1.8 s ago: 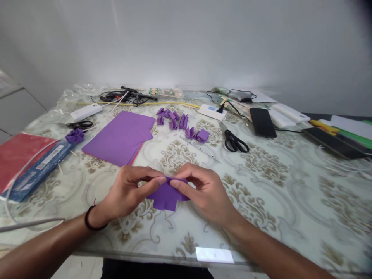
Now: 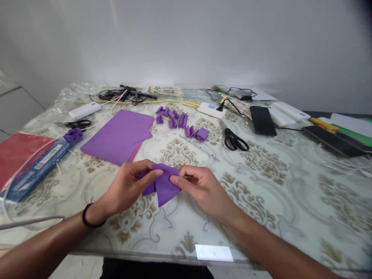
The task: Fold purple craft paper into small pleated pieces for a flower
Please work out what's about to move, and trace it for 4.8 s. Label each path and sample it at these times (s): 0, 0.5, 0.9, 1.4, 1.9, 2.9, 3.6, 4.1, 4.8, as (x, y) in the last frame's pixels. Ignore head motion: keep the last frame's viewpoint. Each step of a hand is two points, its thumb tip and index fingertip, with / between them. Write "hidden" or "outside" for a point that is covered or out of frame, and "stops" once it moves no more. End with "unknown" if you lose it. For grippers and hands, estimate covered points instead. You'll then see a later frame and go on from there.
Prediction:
folded purple paper: (163, 182) (164, 185) (164, 192) (160, 193) (166, 188) (167, 185) (166, 181) (165, 196) (161, 191)
left hand: (163, 171)/(159, 180) (163, 172)/(154, 184) (166, 177)/(162, 183) (164, 179)/(163, 178) (161, 172)/(158, 183) (167, 184)/(167, 178) (158, 167)/(148, 182) (165, 180)/(164, 187) (157, 169)/(156, 177)
right hand: (168, 175)/(184, 190) (169, 176)/(181, 190) (171, 175)/(178, 191) (168, 184)/(181, 198) (172, 171)/(176, 182) (169, 176)/(180, 184) (174, 171)/(175, 178) (167, 183)/(170, 193) (176, 175)/(179, 185)

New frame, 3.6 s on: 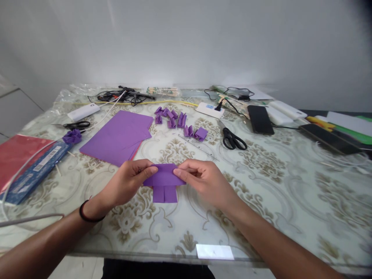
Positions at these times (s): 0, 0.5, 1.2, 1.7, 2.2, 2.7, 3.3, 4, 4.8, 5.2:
folded purple paper: (165, 181) (164, 196) (160, 191) (163, 188) (168, 178) (169, 174) (169, 179) (168, 186) (164, 191) (167, 188)
left hand: (157, 167)/(147, 182) (164, 180)/(163, 187) (156, 169)/(155, 177) (166, 181)/(163, 170) (161, 172)/(160, 167) (161, 173)/(155, 172) (160, 172)/(157, 180) (161, 173)/(153, 185) (166, 180)/(164, 171) (166, 184)/(154, 187)
right hand: (173, 170)/(174, 178) (166, 183)/(169, 192) (175, 175)/(178, 185) (165, 178)/(176, 186) (169, 174)/(173, 181) (168, 177)/(167, 173) (171, 171)/(181, 181) (171, 173)/(174, 179) (168, 177)/(180, 189) (169, 173)/(171, 175)

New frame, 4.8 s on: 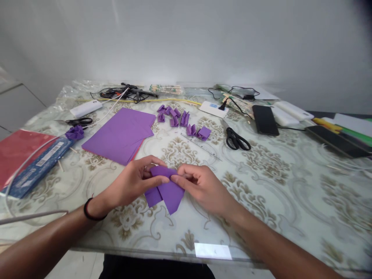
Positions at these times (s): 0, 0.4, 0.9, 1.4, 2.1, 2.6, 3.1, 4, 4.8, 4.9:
left hand: (169, 178)/(167, 170) (168, 183)/(156, 185) (166, 180)/(159, 186) (166, 176)/(148, 187) (165, 177)/(160, 184) (166, 182)/(150, 192) (164, 173)/(146, 186) (164, 174)/(144, 187) (162, 172)/(145, 184) (162, 170)/(150, 184)
right hand: (170, 175)/(183, 187) (171, 171)/(173, 174) (172, 170)/(176, 176) (171, 173)/(171, 179) (169, 178)/(173, 184) (169, 181)/(171, 188) (172, 176)/(173, 184) (174, 174)/(172, 179) (176, 169)/(176, 175) (177, 169)/(177, 174)

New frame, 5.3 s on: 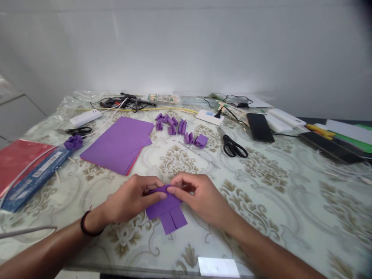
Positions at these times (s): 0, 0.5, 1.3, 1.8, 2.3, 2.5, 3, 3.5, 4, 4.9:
folded purple paper: (167, 207) (165, 208) (172, 206) (171, 199) (172, 199) (174, 198) (172, 205) (171, 198) (167, 183) (175, 175)
left hand: (166, 193)/(165, 197) (162, 187)/(164, 190) (166, 192)/(159, 190) (164, 185)/(164, 191) (163, 185)/(161, 198) (164, 184)/(162, 198) (165, 193)/(167, 200) (161, 183)/(160, 191) (154, 173)/(155, 174) (163, 184)/(163, 187)
right hand: (168, 187)/(170, 191) (169, 192)/(172, 195) (173, 193)/(173, 198) (170, 186)/(170, 191) (171, 184)/(171, 193) (172, 183)/(172, 190) (168, 191)/(167, 197) (177, 181)/(176, 184) (168, 202)/(160, 194) (172, 182)/(174, 189)

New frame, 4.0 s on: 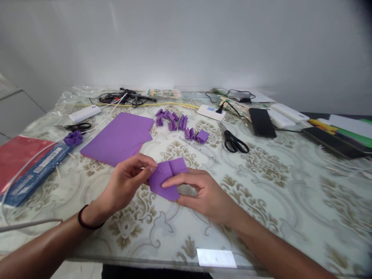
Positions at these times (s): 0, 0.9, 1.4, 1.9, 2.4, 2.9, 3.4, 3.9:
folded purple paper: (168, 177) (176, 169) (173, 169) (173, 164) (172, 172) (171, 170) (170, 170) (165, 161)
left hand: (155, 168)/(156, 169) (164, 179)/(164, 181) (163, 179)/(162, 182) (165, 177)/(150, 174) (169, 185)/(162, 165) (168, 184)/(161, 165) (161, 171)/(159, 163) (162, 172)/(152, 161)
right hand: (169, 197)/(161, 188) (173, 177)/(175, 184) (173, 177)/(182, 185) (170, 176)/(176, 159) (165, 184)/(170, 186) (164, 183)/(175, 193) (169, 180)/(176, 184) (170, 177)/(183, 169)

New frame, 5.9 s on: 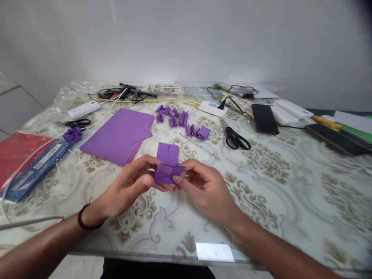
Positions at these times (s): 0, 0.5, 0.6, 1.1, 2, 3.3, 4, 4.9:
folded purple paper: (168, 165) (167, 164) (168, 164) (166, 167) (171, 172) (169, 189) (167, 184) (169, 191)
left hand: (159, 179)/(167, 172) (167, 177)/(165, 177) (167, 178)/(163, 178) (168, 183)/(159, 179) (164, 185)/(159, 188) (166, 186)/(170, 171) (165, 177)/(163, 176) (166, 177)/(151, 182)
right hand: (172, 177)/(175, 178) (172, 176)/(177, 179) (172, 177)/(177, 179) (167, 180)/(169, 179) (180, 183)/(174, 190) (172, 180)/(174, 182) (173, 176)/(174, 173) (171, 176)/(181, 181)

